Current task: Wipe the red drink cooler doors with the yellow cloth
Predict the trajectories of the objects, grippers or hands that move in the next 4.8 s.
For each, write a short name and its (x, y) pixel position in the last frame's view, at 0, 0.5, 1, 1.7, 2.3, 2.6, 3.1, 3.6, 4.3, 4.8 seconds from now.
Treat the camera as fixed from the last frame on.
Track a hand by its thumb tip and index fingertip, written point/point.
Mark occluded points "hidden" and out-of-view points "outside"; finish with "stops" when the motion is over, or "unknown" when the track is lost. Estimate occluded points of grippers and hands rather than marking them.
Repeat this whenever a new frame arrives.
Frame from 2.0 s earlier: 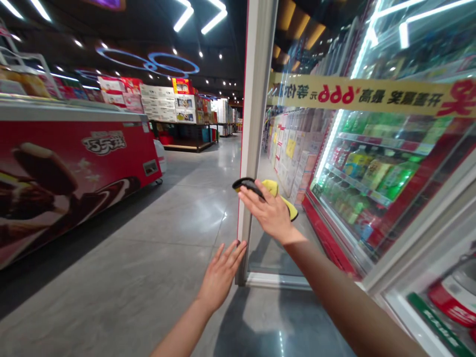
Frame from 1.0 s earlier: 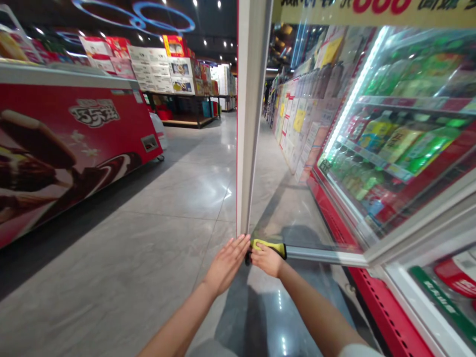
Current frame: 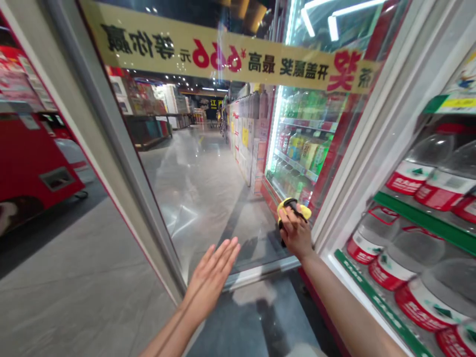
yellow cloth with black trim: (294, 211) (332, 192) (354, 171) (298, 172) (187, 218) (93, 182) hidden hidden hidden hidden
red-framed glass cooler door with yellow banner: (234, 139) (219, 136) (219, 128) (231, 130) (266, 122) (272, 124) (326, 21) hidden outside outside
left hand: (220, 269)/(240, 247) (241, 258)/(256, 238) (242, 254)/(254, 235) (236, 247)/(249, 228) (138, 258)/(116, 219) (136, 271)/(89, 223) unknown
right hand: (282, 227)/(276, 212) (317, 205)/(329, 187) (342, 180)/(360, 160) (280, 185)/(285, 159) (174, 235)/(138, 220) (127, 212)/(49, 151) unknown

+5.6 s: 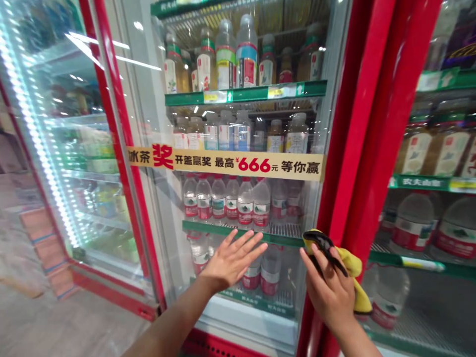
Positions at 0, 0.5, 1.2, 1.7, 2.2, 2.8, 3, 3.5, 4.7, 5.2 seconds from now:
yellow cloth with black trim: (340, 264) (339, 258) (330, 238) (312, 336) (278, 351) (280, 345) (281, 345) (284, 348) (283, 348) (272, 339)
left hand: (250, 261)/(265, 247) (245, 255)/(254, 243) (242, 253)/(249, 243) (247, 255)/(258, 245) (250, 308)/(262, 303) (238, 326)/(248, 318) (236, 325)/(247, 318) (233, 322)/(243, 318) (222, 315)/(230, 312) (215, 313)/(224, 308)
right hand: (314, 271)/(302, 257) (319, 276)/(312, 253) (326, 262)/(331, 225) (300, 337)/(325, 338) (283, 346)/(306, 354) (285, 342)/(308, 346) (287, 346)/(308, 350) (284, 341)/(307, 340) (273, 341)/(294, 340) (260, 337)/(277, 330)

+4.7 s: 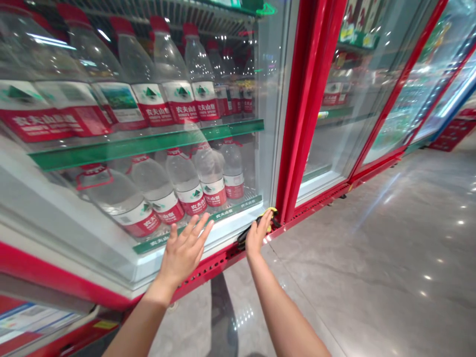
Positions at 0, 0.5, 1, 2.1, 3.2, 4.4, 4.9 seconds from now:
yellow cloth with black trim: (262, 222) (254, 223) (246, 219) (222, 246) (201, 251) (169, 289) (164, 292)
left hand: (202, 241)/(213, 223) (193, 246)/(203, 227) (183, 255)/(190, 236) (152, 275)/(158, 253) (109, 306)/(124, 279) (71, 340)/(95, 300) outside/(90, 310)
right hand: (253, 226)/(267, 211) (243, 232)/(256, 213) (231, 238)/(239, 217) (213, 264)/(200, 252) (186, 276)/(172, 266) (152, 326)/(139, 329) (146, 328)/(133, 330)

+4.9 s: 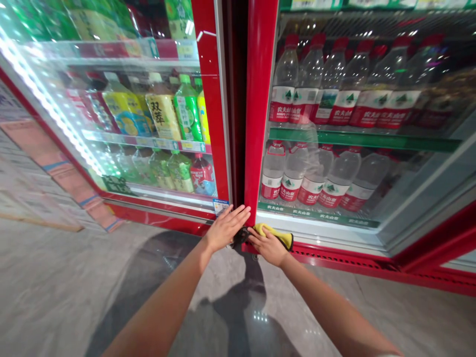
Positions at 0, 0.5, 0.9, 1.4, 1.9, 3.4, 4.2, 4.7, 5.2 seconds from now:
yellow cloth with black trim: (268, 234) (272, 235) (282, 237) (296, 236) (317, 234) (377, 223) (367, 241) (376, 251) (433, 218)
left hand: (233, 226)/(251, 214) (232, 223)/(250, 210) (240, 222)/(258, 210) (248, 222)/(268, 212) (266, 228)/(287, 223) (311, 239)/(334, 238) (317, 238)/(341, 233) (319, 236)/(343, 232) (323, 234)/(347, 230)
right hand: (254, 246)/(247, 242) (257, 244)/(251, 242) (269, 245)/(263, 243) (286, 245)/(279, 242) (309, 245)/(302, 245) (362, 235)/(351, 220) (382, 235)/(412, 235) (385, 236)/(402, 233) (426, 208)/(471, 201)

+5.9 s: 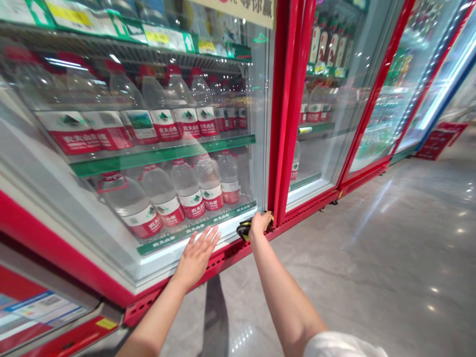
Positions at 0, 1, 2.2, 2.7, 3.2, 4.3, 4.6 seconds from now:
yellow cloth with black trim: (254, 224) (251, 213) (221, 239) (203, 249) (185, 261) (168, 282) (150, 276)
left hand: (205, 254)/(220, 234) (188, 264)/(204, 243) (153, 290)/(172, 264) (138, 305)/(156, 276) (120, 319)/(140, 287) (84, 356)/(108, 312) (72, 356)/(93, 315)
right hand: (246, 212)/(252, 196) (237, 225)/(247, 207) (212, 255)/(200, 245) (193, 265)/(177, 261) (171, 281)/(151, 282) (150, 309)/(139, 315) (129, 309)/(109, 316)

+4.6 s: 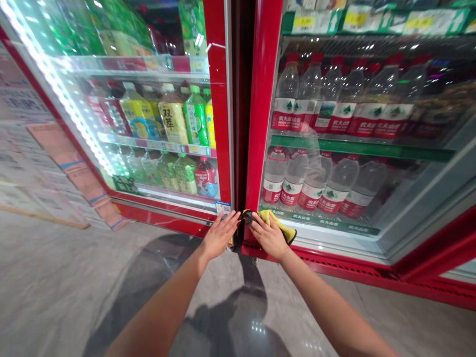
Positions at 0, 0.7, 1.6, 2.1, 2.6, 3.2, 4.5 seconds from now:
yellow cloth with black trim: (271, 222) (268, 222) (278, 225) (300, 225) (321, 226) (360, 214) (392, 232)
left hand: (228, 235)/(240, 222) (224, 224)/(236, 207) (241, 213)/(251, 197) (259, 215)/(273, 200) (278, 219)/(295, 206) (303, 225)/(322, 214) (324, 228)/(347, 220)
right hand: (255, 234)/(246, 228) (253, 229)/(244, 224) (264, 233)/(258, 230) (288, 235)/(279, 232) (309, 236)/(299, 231) (346, 227)/(334, 215) (396, 225)/(442, 229)

